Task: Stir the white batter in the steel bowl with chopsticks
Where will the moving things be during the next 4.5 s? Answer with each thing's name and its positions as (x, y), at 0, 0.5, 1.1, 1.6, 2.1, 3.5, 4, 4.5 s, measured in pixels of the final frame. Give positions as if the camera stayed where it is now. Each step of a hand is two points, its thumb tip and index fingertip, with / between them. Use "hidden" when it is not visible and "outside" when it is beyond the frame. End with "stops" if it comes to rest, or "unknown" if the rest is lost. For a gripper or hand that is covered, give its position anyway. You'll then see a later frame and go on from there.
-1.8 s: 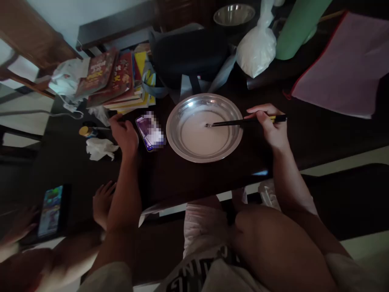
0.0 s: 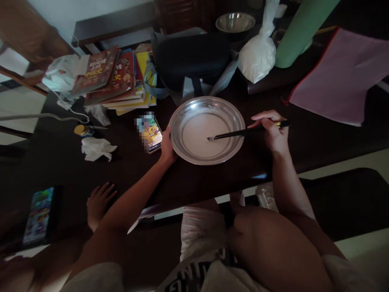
pair of black chopsticks: (248, 131) (239, 131) (247, 132) (240, 129) (248, 129) (239, 133) (246, 130) (247, 134)
right hand: (260, 117)/(251, 118) (253, 122)/(244, 122) (258, 119)/(248, 122) (251, 123)/(243, 121) (260, 117)/(251, 116) (249, 125)/(241, 126) (257, 120)/(248, 121) (257, 121)/(249, 124)

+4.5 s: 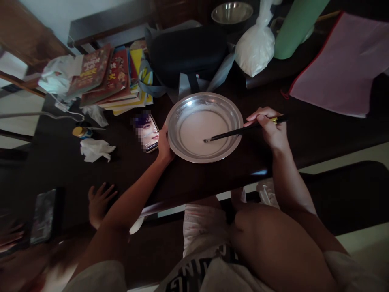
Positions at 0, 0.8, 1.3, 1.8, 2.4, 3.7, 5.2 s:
pair of black chopsticks: (245, 130) (243, 131) (236, 131) (243, 125) (239, 131) (240, 125) (238, 126)
right hand: (255, 116)/(247, 120) (253, 118)/(244, 122) (246, 122)/(238, 125) (253, 116)/(245, 120) (248, 121)/(240, 124) (250, 117)/(243, 119) (249, 119)/(240, 122)

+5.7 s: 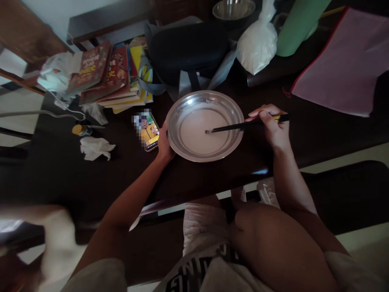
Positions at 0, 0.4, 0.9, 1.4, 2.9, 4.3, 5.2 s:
pair of black chopsticks: (247, 124) (247, 126) (239, 130) (242, 124) (242, 124) (239, 130) (244, 123)
right hand: (258, 113)/(249, 117) (258, 114)/(249, 117) (249, 120)/(241, 123) (254, 116)/(245, 119) (252, 117)/(244, 120) (249, 120)/(240, 124) (254, 115)/(246, 118)

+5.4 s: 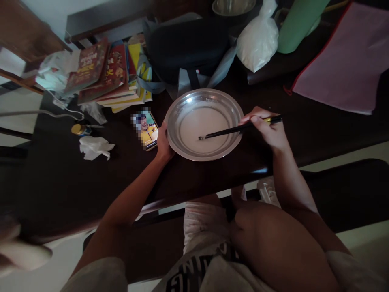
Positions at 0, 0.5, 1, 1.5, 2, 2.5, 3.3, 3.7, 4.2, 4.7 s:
pair of black chopsticks: (240, 128) (240, 123) (248, 125) (240, 127) (245, 122) (242, 129) (239, 127) (240, 125) (247, 126) (239, 127)
right hand: (250, 118)/(242, 121) (251, 116)/(242, 118) (258, 113)/(248, 115) (250, 118)/(241, 120) (256, 114)/(247, 118) (253, 116)/(244, 120) (250, 118)/(241, 119) (251, 116)/(243, 117) (256, 114)/(247, 115) (251, 117)/(241, 117)

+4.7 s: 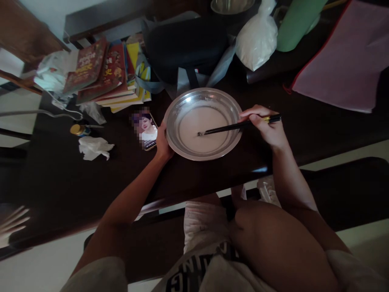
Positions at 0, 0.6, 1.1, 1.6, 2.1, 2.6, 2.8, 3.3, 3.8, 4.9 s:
pair of black chopsticks: (239, 126) (247, 127) (238, 127) (241, 121) (248, 125) (239, 128) (247, 122) (243, 128) (239, 125) (239, 124)
right hand: (251, 116)/(241, 116) (257, 114)/(247, 114) (249, 118)/(241, 115) (255, 112)/(244, 111) (259, 110)/(249, 113) (252, 116)/(243, 117) (258, 110)/(248, 113) (255, 114)/(244, 117) (251, 116)/(242, 117) (251, 117)/(241, 118)

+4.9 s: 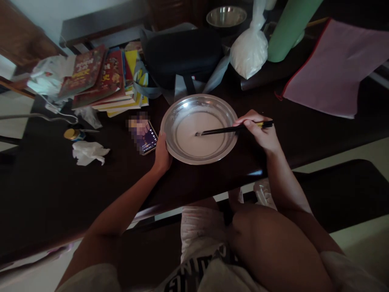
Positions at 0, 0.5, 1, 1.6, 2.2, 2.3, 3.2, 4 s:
pair of black chopsticks: (234, 129) (241, 130) (233, 134) (240, 132) (237, 127) (243, 129) (232, 133) (234, 129)
right hand: (245, 122)/(236, 123) (250, 118)/(240, 121) (244, 123)/(235, 125) (249, 118)/(241, 122) (247, 118)/(239, 121) (252, 115)/(243, 120) (244, 123)/(236, 126) (245, 122)/(236, 126)

